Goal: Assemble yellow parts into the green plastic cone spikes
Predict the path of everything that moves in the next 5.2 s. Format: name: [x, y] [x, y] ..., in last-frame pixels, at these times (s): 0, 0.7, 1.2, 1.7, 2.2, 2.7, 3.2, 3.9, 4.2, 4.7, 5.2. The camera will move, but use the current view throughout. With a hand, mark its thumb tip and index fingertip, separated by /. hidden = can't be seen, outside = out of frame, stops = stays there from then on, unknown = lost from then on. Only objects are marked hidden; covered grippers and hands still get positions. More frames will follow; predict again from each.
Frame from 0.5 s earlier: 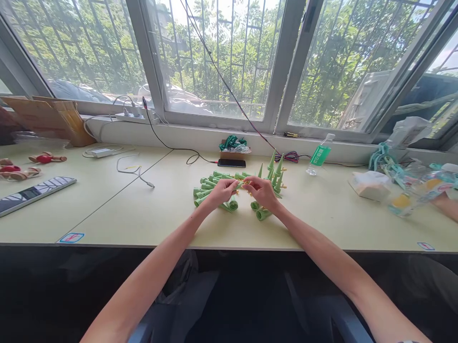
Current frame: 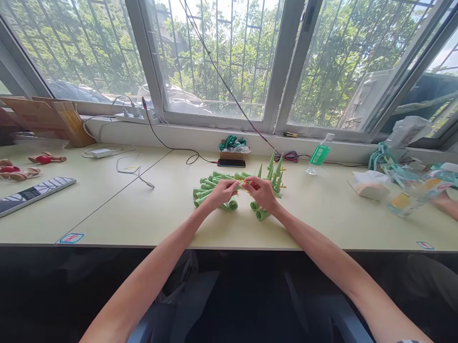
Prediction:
right hand: [241, 185]/[243, 185] [243, 187]/[241, 184] [242, 187]/[242, 186] [243, 189]/[244, 189] [242, 188]/[242, 188] [242, 188]/[242, 186] [247, 191]/[243, 189] stops

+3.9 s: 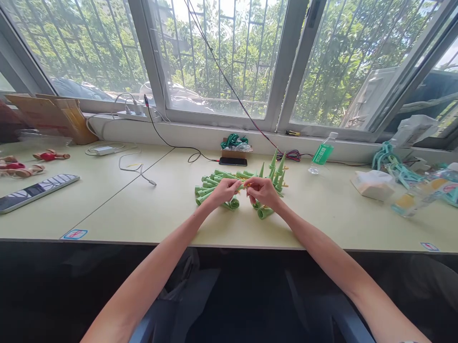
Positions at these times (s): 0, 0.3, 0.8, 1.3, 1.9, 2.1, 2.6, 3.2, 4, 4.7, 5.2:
green plastic cone spike: [240, 184] [241, 184] [241, 184] [241, 184] [242, 182] [245, 184] [247, 190] [244, 198] stops
left hand: [243, 182]/[234, 190] [244, 183]/[235, 191] [243, 182]/[233, 189] [242, 181]/[235, 190] [242, 180]/[239, 187] [245, 181]/[242, 184] [245, 182]/[239, 182] [245, 187]/[242, 187] [237, 188]/[243, 188] [235, 191]/[241, 194] [233, 193]/[242, 194]
right hand: [250, 190]/[245, 189] [250, 190]/[245, 189] [248, 190]/[244, 185] [247, 189]/[244, 183] [253, 178]/[248, 176] [255, 175]/[248, 174] [252, 178]/[249, 175] [250, 187]/[247, 187] [249, 190]/[246, 192] stops

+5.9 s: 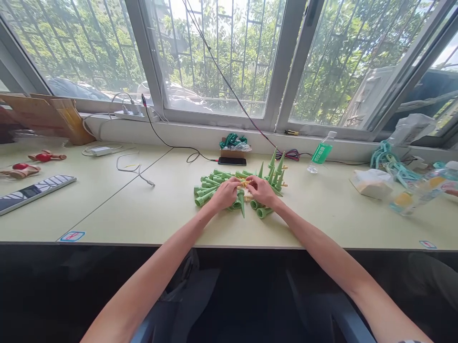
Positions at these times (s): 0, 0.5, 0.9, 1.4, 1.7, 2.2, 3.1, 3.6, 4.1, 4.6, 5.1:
left hand: [235, 186]/[245, 187] [232, 191]/[242, 186] [232, 192]/[241, 186] [232, 192]/[242, 186] [234, 192]/[246, 186] [244, 191]/[244, 192] [246, 185]/[242, 188] [244, 183]/[241, 186] [244, 183]/[240, 187] [245, 182]/[240, 187] [242, 178]/[238, 185]
right hand: [248, 186]/[245, 182] [248, 186]/[242, 182] [246, 189]/[239, 182] [247, 189]/[242, 183] [246, 189]/[244, 184] [250, 182]/[247, 182] [250, 177]/[248, 176] [250, 175]/[248, 179] [248, 177]/[248, 181] [247, 179]/[247, 182] [245, 181]/[244, 183]

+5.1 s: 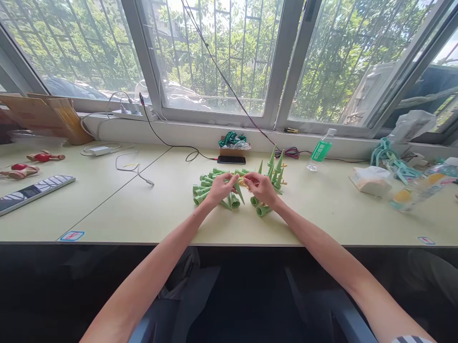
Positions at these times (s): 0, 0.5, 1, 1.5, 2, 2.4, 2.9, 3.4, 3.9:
left hand: [242, 176]/[237, 183] [246, 187]/[235, 180] stops
right hand: [244, 179]/[243, 181] [244, 180]/[243, 181] [243, 181]/[243, 182] [244, 180]/[242, 180] [245, 178]/[244, 182] [245, 177]/[249, 189] [243, 181]/[243, 182] stops

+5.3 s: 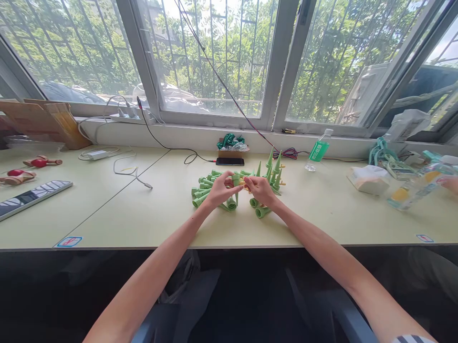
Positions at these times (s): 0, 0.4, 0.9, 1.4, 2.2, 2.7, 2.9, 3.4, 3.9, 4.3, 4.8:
right hand: [245, 178]/[249, 191] [244, 177]/[248, 190] [242, 180]/[244, 183] [242, 180]/[244, 185] [243, 179]/[246, 187] [243, 180]/[245, 186] [243, 180]/[244, 185] [244, 178]/[246, 188] [243, 180]/[246, 190] [242, 182]/[243, 185] [241, 183]/[243, 184]

